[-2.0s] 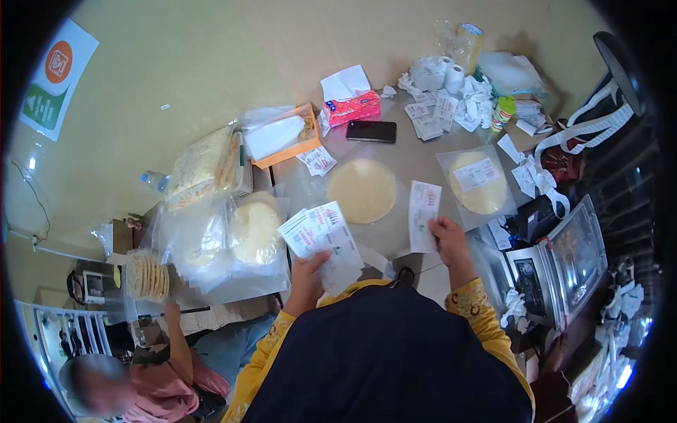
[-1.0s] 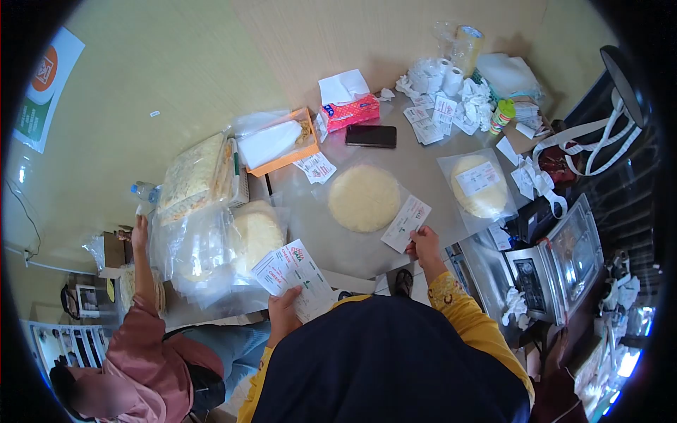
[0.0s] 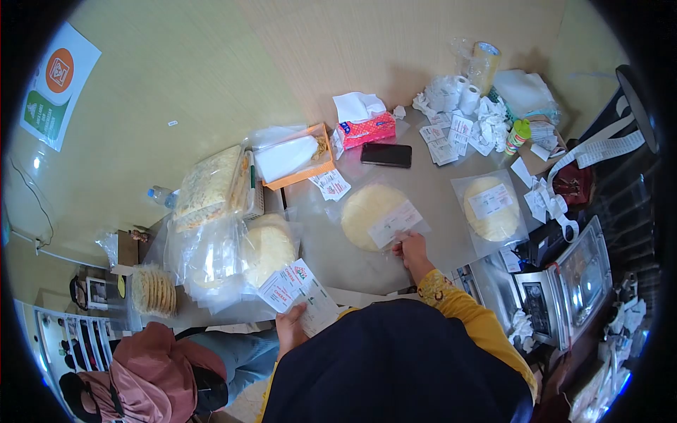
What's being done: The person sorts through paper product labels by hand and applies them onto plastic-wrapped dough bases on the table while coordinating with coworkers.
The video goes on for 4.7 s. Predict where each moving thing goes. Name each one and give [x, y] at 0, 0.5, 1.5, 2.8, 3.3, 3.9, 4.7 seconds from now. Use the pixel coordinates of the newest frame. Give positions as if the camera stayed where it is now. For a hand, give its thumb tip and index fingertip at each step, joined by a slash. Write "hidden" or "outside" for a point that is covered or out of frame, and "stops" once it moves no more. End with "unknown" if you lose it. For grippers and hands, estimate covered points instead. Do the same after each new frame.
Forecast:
stack of printed paper labels: [299, 295] [297, 296] [301, 296] [355, 267] [318, 289] [312, 299] [329, 296]
single printed paper label: [395, 223] [384, 222] [373, 212] [501, 184] stops
plastic-wrapped round dough base: [377, 217] [377, 217] [379, 218] [499, 206] stops
blank white sticker backing strip: [354, 297] [354, 295] [371, 303] hidden hidden [355, 304] [354, 279]
left hand: [303, 305]/[299, 293] [302, 308]/[297, 296] [305, 308]/[303, 298] [351, 280]/[362, 261] [310, 301]/[323, 279] [305, 310]/[318, 284] [321, 308]/[338, 288]
right hand: [395, 231]/[395, 235] [391, 228]/[390, 233] [395, 220]/[390, 216] [389, 260]/[388, 253] [341, 274]/[339, 262] [343, 285]/[336, 281] [356, 290]/[352, 286]

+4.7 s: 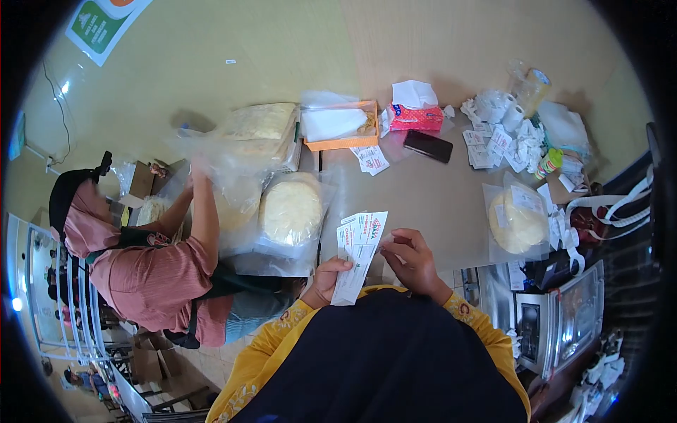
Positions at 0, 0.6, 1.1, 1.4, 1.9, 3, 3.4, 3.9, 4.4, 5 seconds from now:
stack of printed paper labels: [358, 254] [363, 251] [355, 239] [347, 222] [344, 234] [339, 238] [323, 241] [320, 236] [341, 263] [331, 251]
blank white sticker backing strip: [387, 241] [381, 234] [376, 228] [372, 224] [350, 243] [354, 246] [356, 247] [428, 245] [405, 233] [377, 282]
left hand: [347, 263]/[367, 248] [352, 262]/[371, 243] [353, 250]/[359, 229] [355, 238]/[357, 220] [347, 255]/[355, 232] [339, 255]/[346, 238] [314, 255]/[341, 228] [315, 247]/[336, 222] [333, 276]/[359, 259] [325, 263]/[343, 249]
right hand: [387, 252]/[386, 246] [389, 245]/[389, 238] [403, 241]/[404, 232] [370, 239]/[371, 238] [352, 243]/[355, 241] [361, 242]/[364, 241] [347, 254]/[353, 234] [452, 243]/[445, 242] [408, 226]/[406, 216] [369, 287]/[372, 285]

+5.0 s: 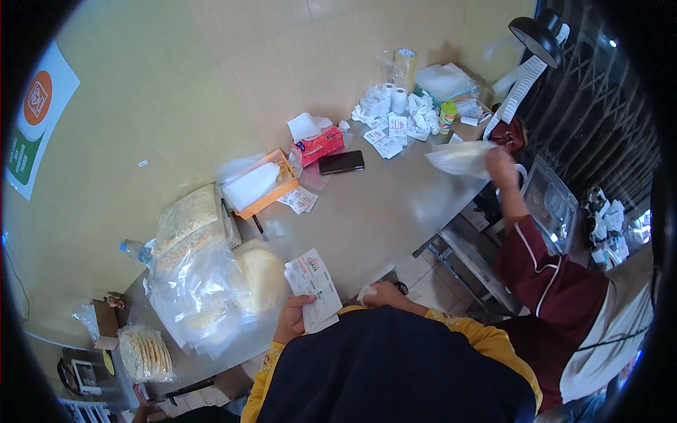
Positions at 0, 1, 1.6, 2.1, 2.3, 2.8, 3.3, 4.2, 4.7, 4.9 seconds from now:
stack of printed paper labels: [313, 288] [348, 227] [334, 226] [346, 180] [360, 177] [329, 248] [265, 369] [291, 339] [347, 246] [372, 225]
blank white sticker backing strip: [366, 293] [435, 154] [434, 119] [431, 96] hidden hidden hidden hidden hidden hidden
plastic-wrapped round dough base: [260, 278] [260, 278] [260, 278] [260, 278] [260, 278] [260, 278] [260, 279] [292, 254] [394, 205] [401, 200]
plastic-wrapped round dough base: hidden hidden hidden hidden hidden hidden hidden [288, 255] [369, 207] [369, 207]
single printed paper label: hidden hidden hidden hidden hidden [332, 248] [274, 366] [297, 340] [348, 249] [371, 229]
left hand: [314, 300]/[322, 280] [355, 234]/[352, 226] [344, 228]/[342, 226] [361, 185]/[359, 183] [370, 180]/[367, 175] [336, 256]/[331, 243] [274, 370]/[270, 364] [302, 341]/[293, 334] [355, 252]/[348, 241] [379, 230]/[374, 221]
right hand: [363, 300]/[364, 299] [433, 143]/[433, 148] [422, 77]/[421, 77] [416, 102]/[417, 96] [414, 100]/[416, 99] [343, 236]/[340, 229] [290, 301]/[296, 298] [328, 245]/[328, 246] [433, 196]/[434, 194] [415, 198]/[417, 190]

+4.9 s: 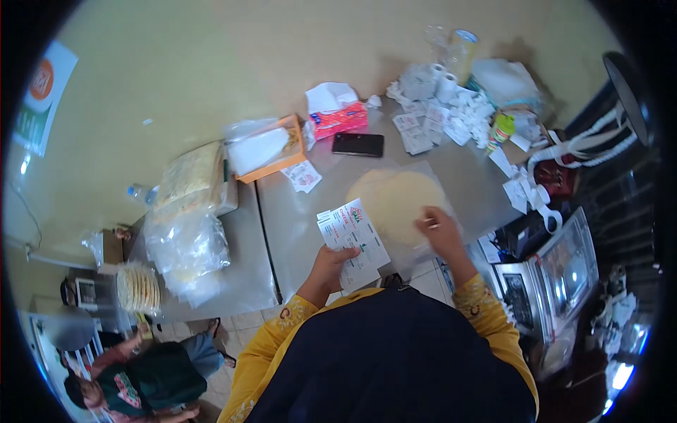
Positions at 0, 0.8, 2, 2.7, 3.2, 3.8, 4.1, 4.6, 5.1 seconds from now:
stack of printed paper labels: [353, 242] [345, 264] [333, 259] [367, 244] [362, 242] [351, 237] [348, 238] [339, 264] [300, 282]
plastic-wrapped round dough base: [409, 207] [409, 207] [408, 206] [482, 197] stops
single printed paper label: [361, 236] [448, 274] [402, 204] [480, 192] stops
left hand: [357, 252]/[359, 238] [352, 270]/[358, 256] [338, 263]/[338, 247] [372, 250]/[371, 231] [365, 250]/[366, 231] [355, 250]/[351, 238] [358, 248]/[354, 234] [342, 275]/[361, 278] [294, 288]/[317, 260]
right hand: [417, 223]/[424, 211] [456, 280]/[456, 282] [459, 213]/[448, 210] [524, 215]/[527, 212] [553, 196]/[557, 192] unknown

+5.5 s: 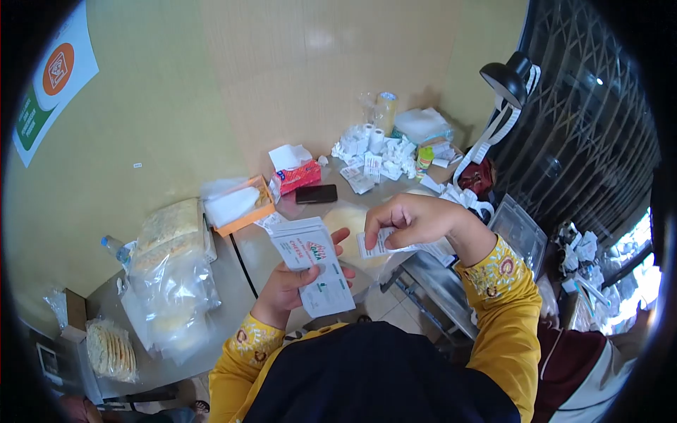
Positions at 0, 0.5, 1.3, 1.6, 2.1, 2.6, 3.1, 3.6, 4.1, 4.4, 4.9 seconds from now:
stack of printed paper labels: [314, 264] [311, 311] [291, 324] [282, 314] [307, 300] [305, 304] [300, 305] [302, 305] stops
long strip of small printed stickers: [379, 243] [371, 311] [378, 279] [361, 285] [333, 306] [330, 310] [329, 311] [329, 307] [328, 295] [330, 298] [330, 292]
left hand: [319, 272]/[338, 247] [315, 322]/[329, 304] [293, 335]/[300, 329] [286, 317]/[293, 303] [318, 306]/[318, 295] [318, 309]/[316, 297] [315, 310]/[313, 298] [310, 307]/[312, 296] [313, 309]/[318, 291] [315, 312]/[319, 294] [314, 306]/[319, 291]
right hand: [390, 251]/[375, 247] [384, 299]/[362, 279] [445, 243]/[440, 235] [394, 245]/[392, 239] [325, 295]/[329, 289] [329, 303]/[324, 296] [326, 303]/[322, 296] [329, 296]/[324, 290] [328, 289]/[327, 283] [330, 290]/[327, 285] [328, 278]/[329, 282]

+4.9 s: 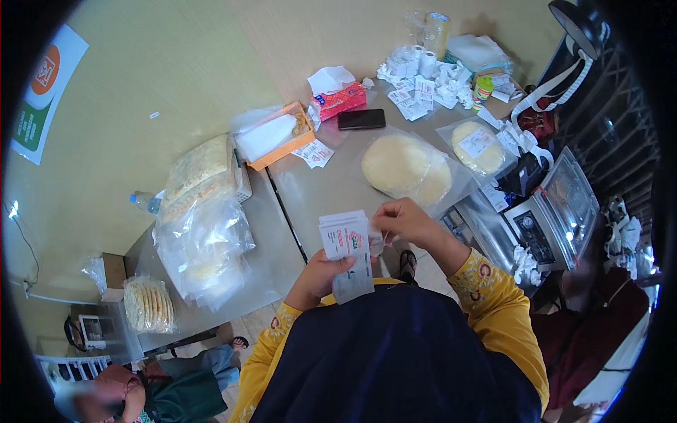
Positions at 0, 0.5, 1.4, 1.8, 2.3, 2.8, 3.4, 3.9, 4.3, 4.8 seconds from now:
stack of printed paper labels: [347, 254] [326, 229] [330, 243] [340, 241] [359, 234] [377, 214] [378, 202] [369, 201] [367, 199] [382, 181]
plastic-wrapped round dough base: [394, 163] [394, 163] [394, 163] [394, 163] [394, 163] [394, 163] [394, 163] [394, 163] [403, 151] [474, 129]
long strip of small printed stickers: [376, 241] [344, 215] [340, 218] [352, 218] [373, 208] [391, 200] [398, 197] [392, 197] [389, 195] [414, 182]
single printed paper label: hidden [329, 232] [337, 247] [348, 244] [384, 229] [459, 187] [431, 164] [406, 145] [412, 138] [475, 123]
left hand: [355, 260]/[363, 239] [310, 225]/[337, 211] [313, 234]/[337, 221] [347, 254]/[350, 226] [365, 243]/[370, 225] [383, 217]/[383, 201] [383, 202]/[378, 191] [375, 201]/[370, 192] [372, 199]/[366, 190] [385, 180]/[384, 169]
right hand: [375, 224]/[375, 227] [345, 243]/[349, 243] [350, 246]/[355, 238] [360, 244]/[362, 239] [389, 233]/[391, 233] [465, 192]/[465, 193] [434, 173]/[435, 173] [408, 154]/[404, 165] [425, 142]/[424, 146] [490, 136]/[488, 139]

